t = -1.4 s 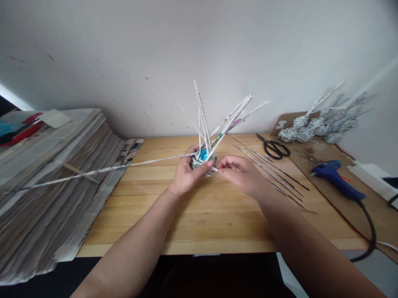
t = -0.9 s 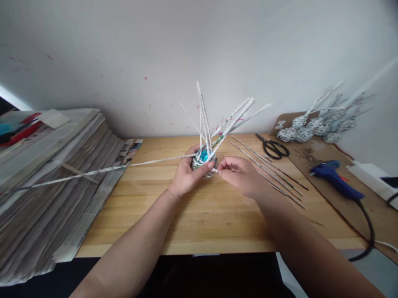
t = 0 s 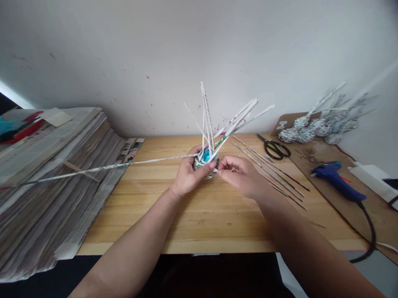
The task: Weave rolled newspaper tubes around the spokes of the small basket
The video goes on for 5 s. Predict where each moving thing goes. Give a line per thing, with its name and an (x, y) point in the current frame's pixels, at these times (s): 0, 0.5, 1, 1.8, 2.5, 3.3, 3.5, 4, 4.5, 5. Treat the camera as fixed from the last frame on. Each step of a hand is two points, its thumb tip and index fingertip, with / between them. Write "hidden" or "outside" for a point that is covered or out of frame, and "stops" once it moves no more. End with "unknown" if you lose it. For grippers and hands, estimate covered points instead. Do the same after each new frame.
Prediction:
small woven newspaper basket with spokes: (206, 161) (206, 162) (202, 160) (201, 158) (202, 158) (199, 156) (208, 160) (211, 165) stops
left hand: (217, 163)/(210, 150) (217, 163)/(210, 150) (212, 158)/(206, 148) (207, 155)/(204, 148) (211, 158)/(206, 148) (200, 149)/(200, 146) (215, 163)/(211, 151) (220, 170)/(219, 154) (218, 166)/(221, 154) (219, 166)/(219, 153)
right hand: (220, 174)/(221, 175) (218, 172)/(220, 173) (219, 160)/(224, 170) (214, 166)/(218, 159) (220, 161)/(223, 168) (213, 166)/(210, 166) (219, 159)/(217, 155) (218, 162)/(217, 163) (219, 160)/(216, 162) (222, 157)/(219, 157)

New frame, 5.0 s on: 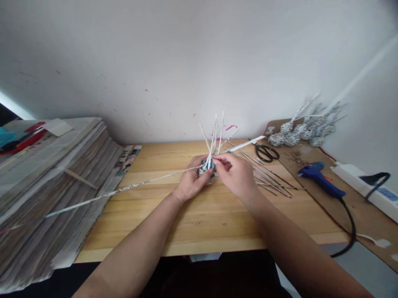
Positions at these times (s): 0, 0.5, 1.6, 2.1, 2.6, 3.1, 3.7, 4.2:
small woven newspaper basket with spokes: (208, 171) (210, 171) (206, 167) (208, 170) (203, 168) (203, 168) (201, 169) (199, 168)
left hand: (213, 169)/(213, 157) (215, 172)/(215, 159) (209, 162)/(208, 157) (213, 166)/(209, 159) (204, 157)/(201, 158) (202, 156)/(200, 159) (203, 156)/(200, 160) (203, 157)/(197, 161)
right hand: (216, 161)/(213, 161) (217, 163)/(219, 167) (214, 161)/(210, 158) (213, 162)/(216, 165) (211, 161)/(215, 161) (211, 163)/(215, 164) (208, 162)/(212, 162) (209, 166)/(206, 165)

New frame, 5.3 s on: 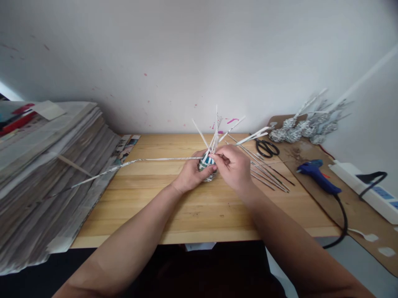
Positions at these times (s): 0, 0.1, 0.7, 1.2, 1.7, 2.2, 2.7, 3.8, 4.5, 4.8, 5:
small woven newspaper basket with spokes: (208, 166) (208, 167) (199, 159) (198, 161) (195, 155) (202, 161) (215, 158) stops
left hand: (218, 167)/(215, 156) (218, 166)/(215, 156) (203, 153)/(199, 148) (202, 156)/(196, 149) (205, 150)/(188, 145) (207, 158)/(198, 150) (217, 169)/(208, 150) (211, 163)/(210, 149) (207, 161)/(208, 154) stops
right hand: (213, 154)/(213, 158) (214, 153)/(212, 155) (211, 151)/(211, 154) (209, 154)/(212, 157) (205, 154)/(205, 153) (201, 158)/(200, 155) (219, 143)/(210, 149) (219, 150)/(215, 149) (213, 158)/(213, 150) (212, 160)/(214, 151) (216, 157)/(214, 149)

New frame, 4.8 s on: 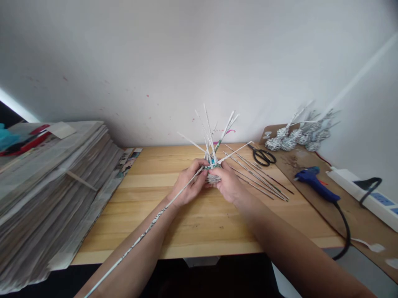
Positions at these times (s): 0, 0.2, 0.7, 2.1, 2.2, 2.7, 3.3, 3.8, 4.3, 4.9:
left hand: (206, 173)/(208, 166) (207, 173)/(207, 166) (213, 179)/(211, 166) (204, 166)/(205, 167) (203, 165)/(204, 168) (201, 164)/(203, 162) (211, 174)/(207, 161) (214, 180)/(201, 157) (203, 168)/(207, 165) (204, 176)/(204, 173)
right hand: (209, 171)/(211, 162) (212, 168)/(211, 160) (215, 157)/(210, 162) (206, 167)/(206, 162) (205, 170)/(205, 162) (213, 158)/(212, 156) (216, 157)/(208, 159) (216, 157)/(206, 163) (214, 160)/(206, 165) (211, 163)/(204, 169)

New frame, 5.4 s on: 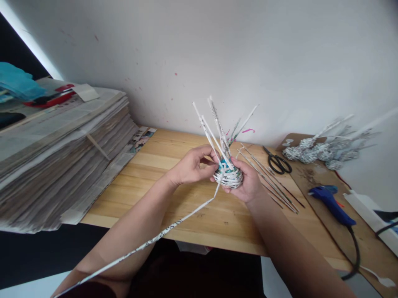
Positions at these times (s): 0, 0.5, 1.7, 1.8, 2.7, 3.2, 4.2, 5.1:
small woven newspaper basket with spokes: (228, 175) (230, 173) (221, 164) (221, 165) (220, 166) (223, 169) (220, 163) (222, 165)
left hand: (218, 168)/(219, 165) (221, 168)/(219, 166) (227, 173)/(225, 148) unknown
right hand: (229, 159)/(220, 163) (230, 156)/(222, 160) (218, 169)/(216, 157) (208, 176)/(206, 168) (230, 157)/(226, 156) (229, 159)/(229, 165) (232, 157)/(226, 152) (235, 154)/(236, 159)

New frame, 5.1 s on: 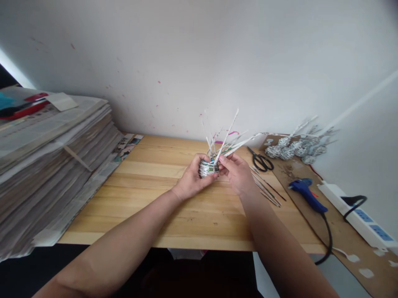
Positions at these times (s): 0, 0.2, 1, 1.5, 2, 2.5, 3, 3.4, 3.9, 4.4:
small woven newspaper basket with spokes: (208, 168) (208, 167) (208, 169) (206, 170) (206, 171) (205, 171) (207, 176) (206, 177) (200, 167) (199, 168)
left hand: (218, 176)/(209, 163) (216, 173)/(207, 161) (215, 173)/(206, 163) (211, 169)/(202, 162) (211, 163)/(202, 163) (209, 160)/(201, 162) (213, 168)/(206, 167) (213, 166)/(205, 167) (203, 154)/(198, 156) (201, 154)/(196, 152)
right hand: (219, 157)/(221, 161) (218, 157)/(221, 160) (218, 160)/(218, 162) (215, 162)/(213, 165) (217, 161)/(214, 165) (217, 162)/(219, 162) (214, 164)/(214, 165) (216, 161)/(214, 162) (224, 160)/(222, 161) (208, 166)/(209, 169)

